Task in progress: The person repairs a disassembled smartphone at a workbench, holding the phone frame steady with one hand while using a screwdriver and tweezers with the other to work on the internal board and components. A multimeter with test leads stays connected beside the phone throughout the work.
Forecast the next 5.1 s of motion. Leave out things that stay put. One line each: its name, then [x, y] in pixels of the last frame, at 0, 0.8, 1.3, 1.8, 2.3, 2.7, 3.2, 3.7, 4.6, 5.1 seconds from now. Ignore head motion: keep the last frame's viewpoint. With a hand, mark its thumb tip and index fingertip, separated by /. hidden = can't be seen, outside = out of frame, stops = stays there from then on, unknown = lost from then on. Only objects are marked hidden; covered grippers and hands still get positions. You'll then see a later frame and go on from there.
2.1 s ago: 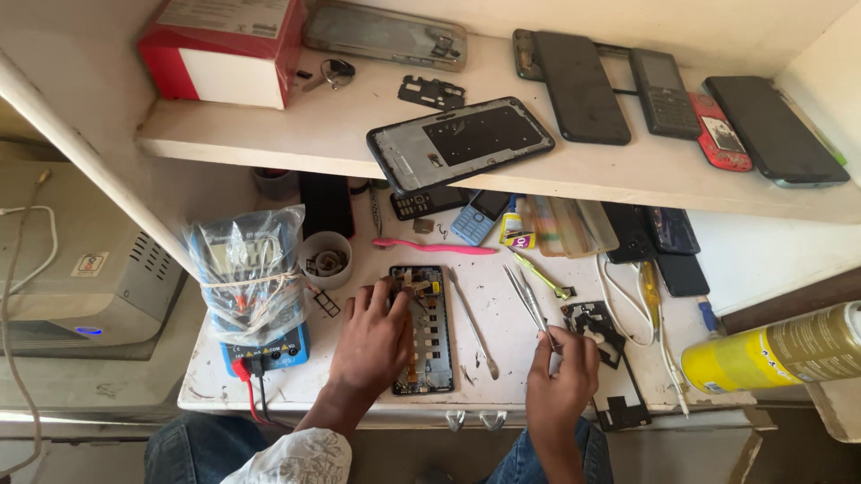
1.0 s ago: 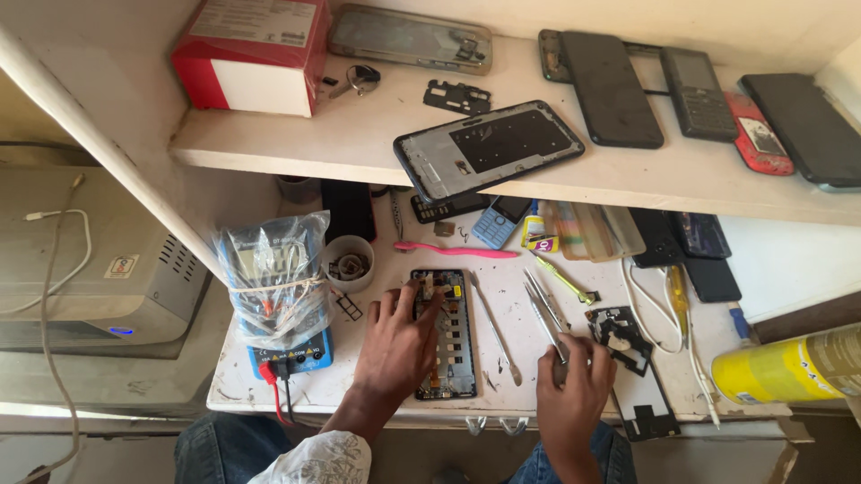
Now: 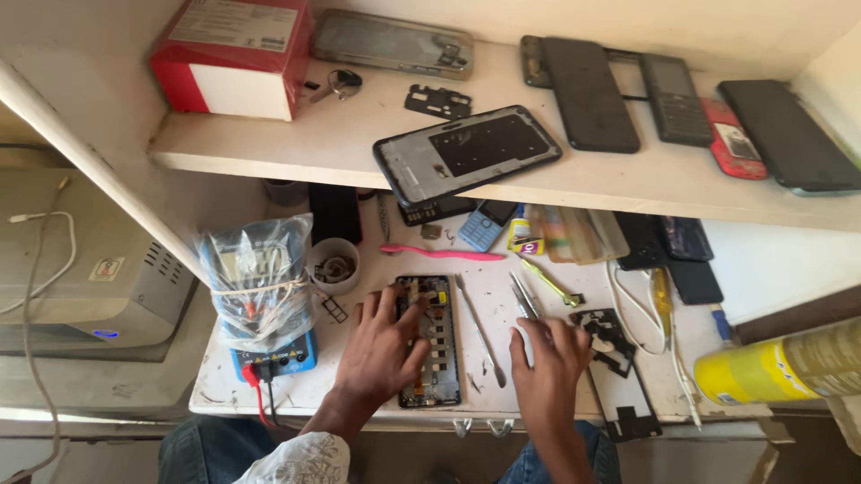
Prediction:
right hand: [514, 337]/[518, 324] [472, 294]/[477, 292] [447, 281]/[450, 278] [448, 282]/[451, 277] [449, 284]/[450, 277] [449, 286]/[448, 276] [450, 284]/[449, 281] [451, 284]/[452, 281] [448, 281]/[450, 280] [496, 265]/[494, 263]

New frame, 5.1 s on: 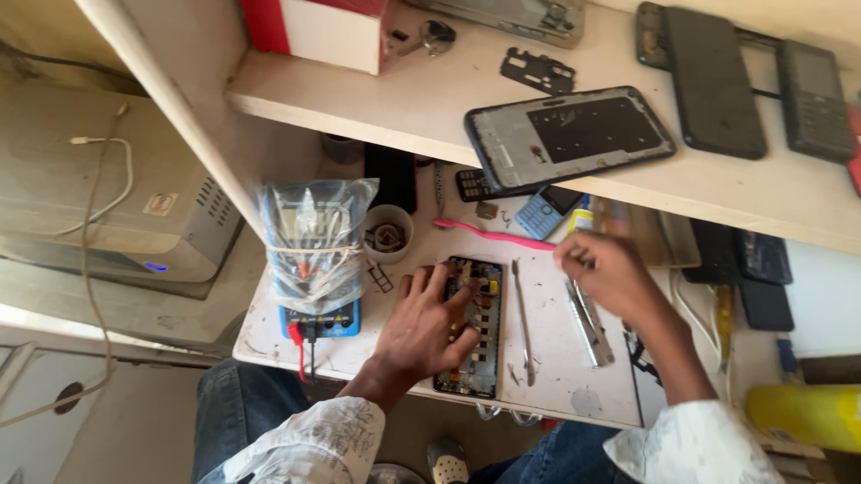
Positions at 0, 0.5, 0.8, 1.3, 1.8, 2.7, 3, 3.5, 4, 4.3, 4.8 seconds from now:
left hand: [473, 334]/[471, 282] [471, 334]/[470, 285] [470, 334]/[473, 292] [429, 283]/[422, 273] [434, 285]/[421, 274] [438, 288]/[423, 272] [439, 290]/[422, 268] [439, 291]/[423, 271] [440, 292]/[424, 271] [439, 292]/[425, 271] [444, 294]/[431, 276]
right hand: [558, 263]/[555, 261] [556, 307]/[560, 302] [550, 307]/[559, 301] [476, 287]/[480, 280] [459, 279]/[464, 272] [463, 281]/[462, 276] [462, 279]/[463, 274] [459, 273]/[460, 273] [464, 276]/[462, 271] [464, 273]/[462, 269] [509, 253]/[506, 256]

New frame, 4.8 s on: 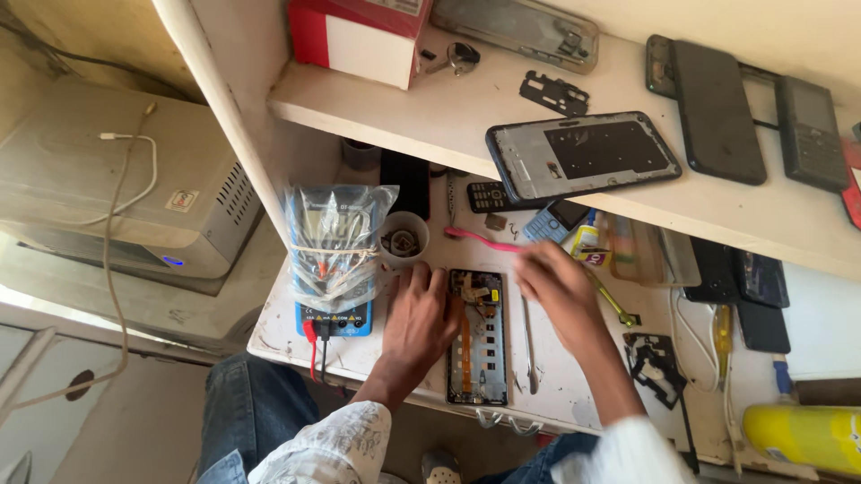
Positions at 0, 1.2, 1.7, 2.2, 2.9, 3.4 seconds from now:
silver precision screwdriver: hidden [597, 333] [606, 299] [557, 279] [547, 279] [545, 274]
left hand: [455, 300]/[442, 282] [476, 355]/[467, 302] [476, 343]/[463, 291] [474, 339]/[462, 288] stops
right hand: [519, 263]/[516, 266] [582, 376]/[605, 363] [625, 312]/[635, 297] [567, 288]/[573, 271] [560, 283]/[566, 267] [558, 279]/[563, 263]

